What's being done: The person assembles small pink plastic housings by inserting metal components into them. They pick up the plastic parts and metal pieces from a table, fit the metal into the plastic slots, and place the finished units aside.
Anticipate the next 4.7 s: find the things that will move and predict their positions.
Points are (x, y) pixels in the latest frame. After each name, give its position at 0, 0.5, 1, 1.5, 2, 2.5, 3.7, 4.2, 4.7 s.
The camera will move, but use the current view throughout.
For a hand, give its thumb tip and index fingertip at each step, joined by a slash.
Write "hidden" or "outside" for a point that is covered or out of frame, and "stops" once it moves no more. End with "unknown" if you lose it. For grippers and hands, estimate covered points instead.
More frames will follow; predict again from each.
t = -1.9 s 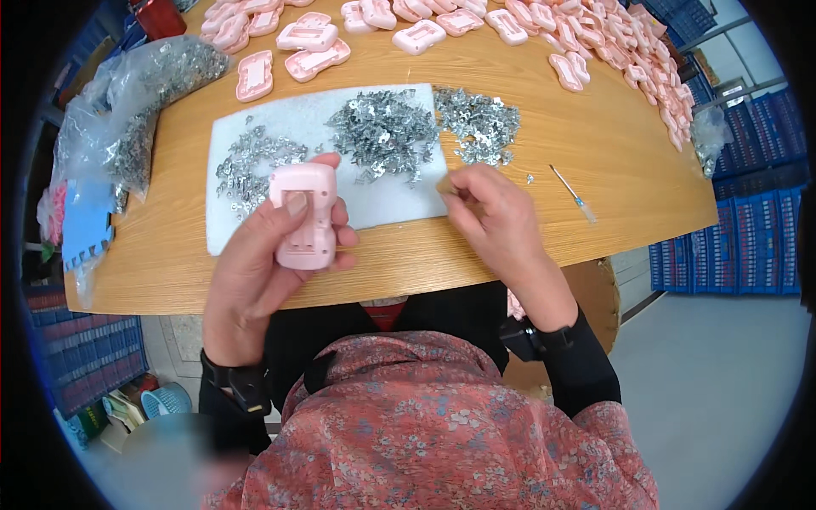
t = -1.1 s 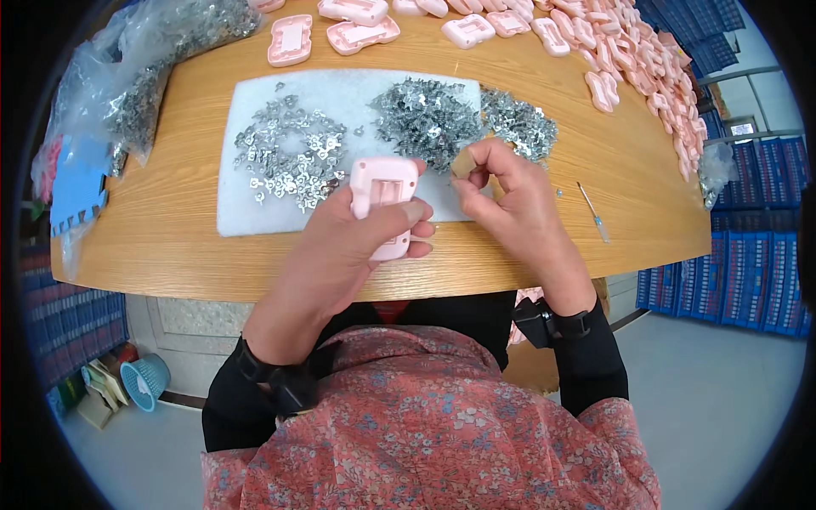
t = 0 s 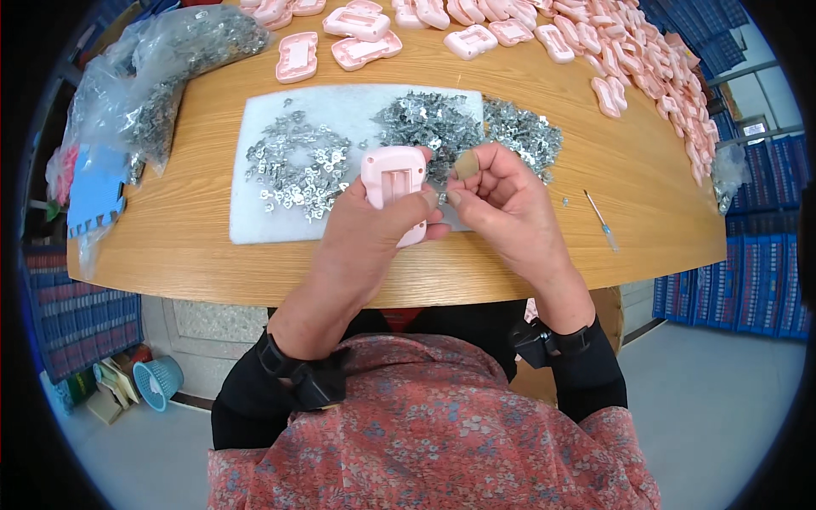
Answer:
pink plastic housing: (394, 194) (393, 202) (396, 208) (399, 206) (397, 207) (433, 248) (440, 260) (436, 261) (425, 218)
small metal spring contact: (442, 198) (449, 203) (450, 245) (432, 254) (437, 253) (477, 245) (457, 239) (445, 246) (469, 230)
left hand: (431, 197)/(423, 158) (421, 192)/(422, 162) (356, 160)/(423, 151) (351, 167)/(419, 143) (351, 171)/(407, 138) (392, 195)/(439, 180) (432, 222)/(464, 242) (431, 221)/(463, 244) (462, 233)/(445, 173)
right hand: (452, 195)/(454, 173) (456, 205)/(459, 179) (457, 249)/(461, 224) (439, 259)/(443, 229) (443, 259)/(451, 226) (484, 246)/(486, 220) (468, 231)/(474, 211) (460, 249)/(457, 228) (478, 237)/(493, 211)

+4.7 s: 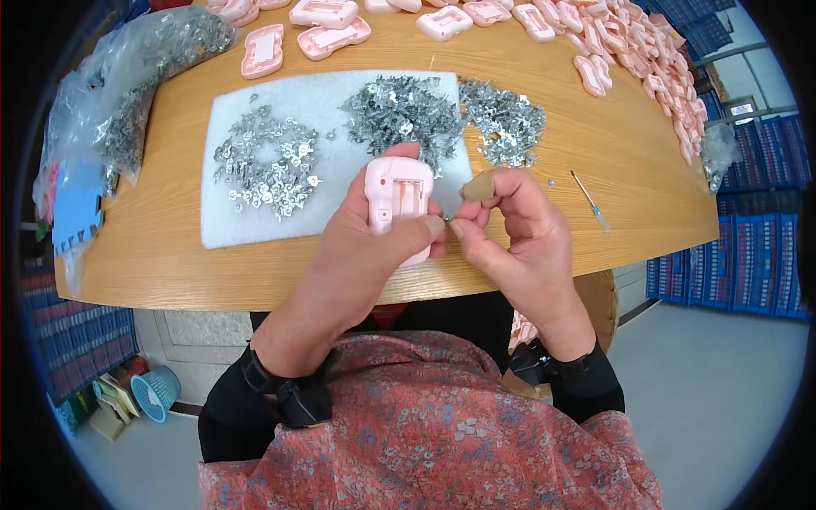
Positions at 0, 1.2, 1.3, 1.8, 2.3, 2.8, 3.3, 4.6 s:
pink plastic housing: (399, 209) (409, 229) (411, 234) (416, 239) (420, 238) (419, 244) (422, 247) (424, 250)
small metal spring contact: (447, 219) (453, 202) (441, 202) (431, 207) (425, 211) (429, 215) (433, 220) (434, 225)
left hand: (439, 223)/(419, 160) (397, 181)/(437, 184) (386, 180)/(442, 195) (397, 192)/(441, 211) (398, 194)/(441, 211) (401, 192)/(447, 220) (402, 191)/(447, 212) (404, 191)/(441, 190)
right hand: (457, 226)/(472, 197) (459, 210)/(468, 176) (448, 210)/(457, 179) (439, 212)/(445, 185) (449, 204)/(454, 187) (430, 207)/(439, 199) (431, 205)/(438, 202) (443, 203)/(438, 201)

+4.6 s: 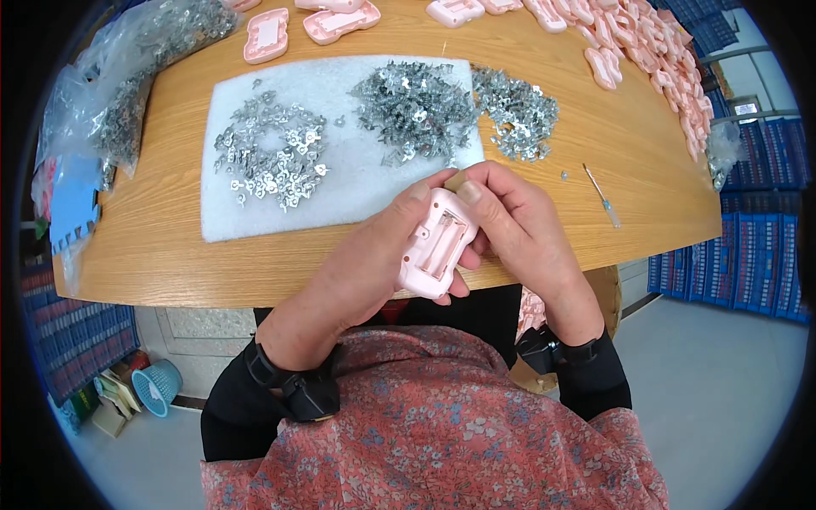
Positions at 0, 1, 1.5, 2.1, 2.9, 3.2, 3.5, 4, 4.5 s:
left hand: (418, 181)/(454, 180) (421, 188)/(446, 180) (427, 194)/(451, 180) (431, 198)/(448, 176) (426, 189)/(452, 179) (428, 193)/(456, 180) (426, 198)/(452, 178) (423, 191)/(456, 181) (424, 189)/(463, 202)
right hand: (458, 194)/(452, 191) (468, 205)/(475, 178) (461, 206)/(468, 193) (464, 214)/(471, 195) (463, 200)/(477, 180) (458, 209)/(464, 185) (466, 208)/(469, 183) (460, 192)/(466, 167) (455, 203)/(455, 181)

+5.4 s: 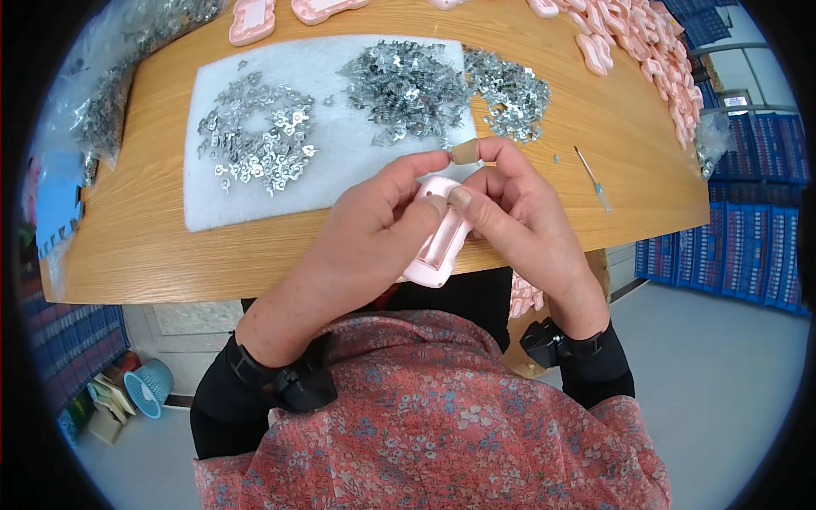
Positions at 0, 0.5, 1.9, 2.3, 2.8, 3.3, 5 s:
pink plastic housing: (436, 233) (393, 216) (266, 231) (256, 225) (258, 221) (285, 198) (345, 210)
small flat metal contact: hidden hidden hidden hidden (328, 149) (313, 187) (357, 175)
left hand: (430, 205)/(447, 167) (406, 179)/(451, 185) (237, 201)/(290, 161) (231, 198)/(288, 159) (267, 203)/(291, 156) (300, 176)/(319, 132) (295, 147)/(368, 147)
right hand: (459, 193)/(460, 163) (453, 205)/(456, 171) (344, 102)/(332, 88) (337, 149)/(320, 135) (343, 148)/(335, 130) (325, 186)/(325, 140) (381, 174)/(380, 149)

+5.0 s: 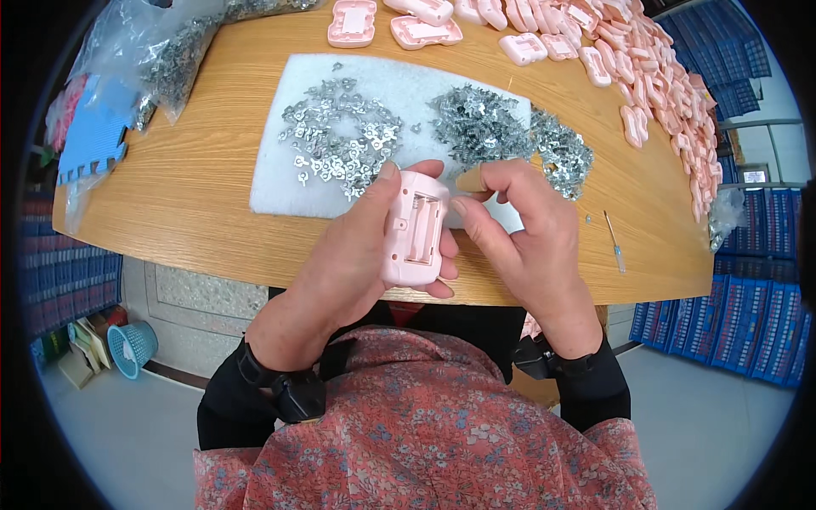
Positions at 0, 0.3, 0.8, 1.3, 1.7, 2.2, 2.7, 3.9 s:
pink plastic housing: (416, 229) (420, 236) (422, 241) (432, 248) (445, 251) (418, 258) (462, 219) (462, 260)
small flat metal contact: (433, 201) (438, 209) (441, 215) (451, 222) hidden hidden hidden hidden
left hand: (387, 163)/(443, 178) (398, 168)/(446, 179) (400, 173)/(444, 178) (415, 187)/(441, 180) (446, 228)/(454, 204) (444, 231)/(469, 244) (464, 187)/(494, 191) (490, 255)/(493, 240)
right hand: (461, 207)/(468, 186) (465, 209)/(458, 191) (460, 211)/(449, 196) (467, 213)/(455, 196) (474, 219)/(468, 199) (464, 238)/(458, 210) (480, 281)/(528, 222) (578, 209)/(587, 197)

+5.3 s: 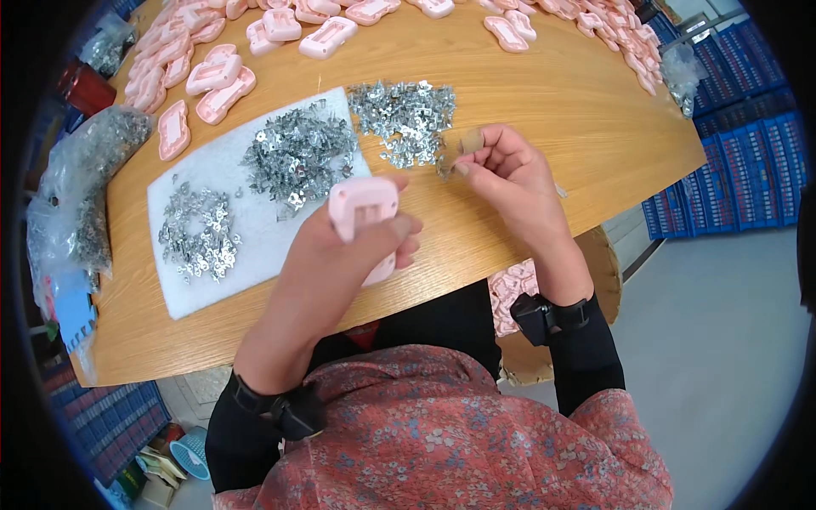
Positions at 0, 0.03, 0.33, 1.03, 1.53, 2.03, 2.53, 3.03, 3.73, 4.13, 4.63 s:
pink plastic housing: (365, 227) (372, 218) (395, 196) (387, 242) (377, 268) (380, 267) (379, 270) (381, 278) (384, 278) (327, 268) (319, 255)
small double metal contact plate: (451, 170) (451, 172) (445, 183) (443, 217) (380, 237) (380, 239) (384, 242) (386, 248) hidden hidden hidden
left hand: (400, 224)/(398, 194) (410, 213)/(405, 184) (434, 188)/(426, 158) (393, 202)/(422, 198) (345, 212)/(405, 227) (347, 210)/(393, 209) (347, 212)/(392, 212) (350, 215)/(395, 218) (366, 251)/(386, 230) (326, 228)/(373, 231) (313, 213)/(352, 203)
right hand: (462, 165)/(463, 146) (461, 167)/(463, 147) (455, 180)/(457, 159) (459, 216)/(459, 182) (397, 239)/(398, 219) (396, 237)/(401, 218) (401, 245)/(398, 227) (397, 242)/(399, 222) (412, 228)/(407, 211) (390, 247)/(385, 227) (366, 298)/(353, 287)

